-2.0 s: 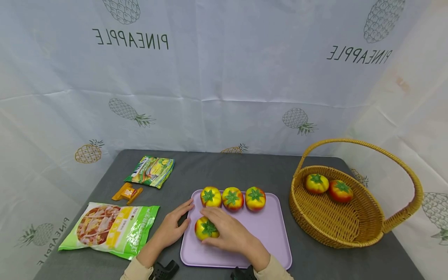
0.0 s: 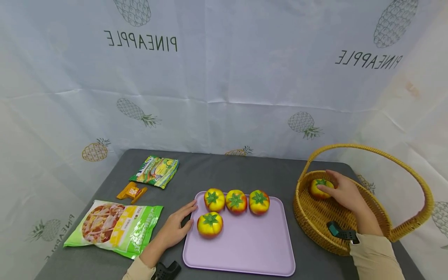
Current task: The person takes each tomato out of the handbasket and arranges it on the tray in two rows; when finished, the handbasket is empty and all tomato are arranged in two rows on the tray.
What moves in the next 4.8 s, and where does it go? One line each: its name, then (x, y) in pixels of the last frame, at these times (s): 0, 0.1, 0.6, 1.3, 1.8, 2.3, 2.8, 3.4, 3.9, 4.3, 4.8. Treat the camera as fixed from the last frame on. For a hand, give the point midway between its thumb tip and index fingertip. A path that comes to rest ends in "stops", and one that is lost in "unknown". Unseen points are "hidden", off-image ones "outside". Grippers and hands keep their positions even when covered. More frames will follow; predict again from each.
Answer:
yellow-red tomato: (321, 188) (321, 188) (321, 187) (320, 187) (322, 184) (323, 186) (292, 198) (237, 230) stops
right hand: (324, 179) (324, 180) (324, 186) (322, 188) (324, 185) (325, 186) (293, 200) (235, 231) (235, 231) (235, 231) (242, 225)

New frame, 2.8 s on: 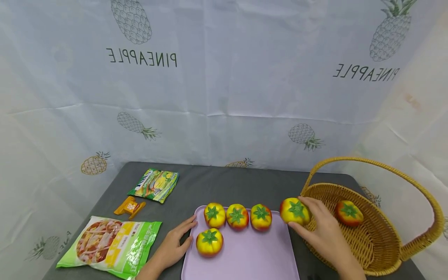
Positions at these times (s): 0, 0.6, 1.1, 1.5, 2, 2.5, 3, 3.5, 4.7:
yellow-red tomato: (295, 212) (238, 246) stops
right hand: (295, 214) (236, 248) (236, 247) (236, 247) (243, 241) (285, 219) (330, 206) (353, 197) (351, 210)

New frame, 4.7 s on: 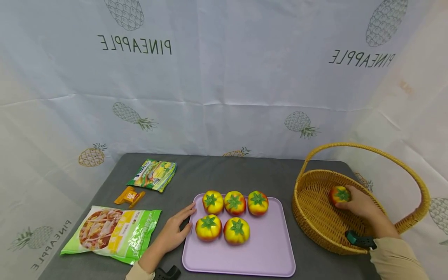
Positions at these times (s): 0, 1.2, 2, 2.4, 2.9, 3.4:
red-yellow tomato: (340, 196) (328, 195) (298, 206) (278, 221) (266, 230) (264, 231)
right hand: (344, 195) (330, 195) (299, 207) (277, 222) (264, 231) (263, 231)

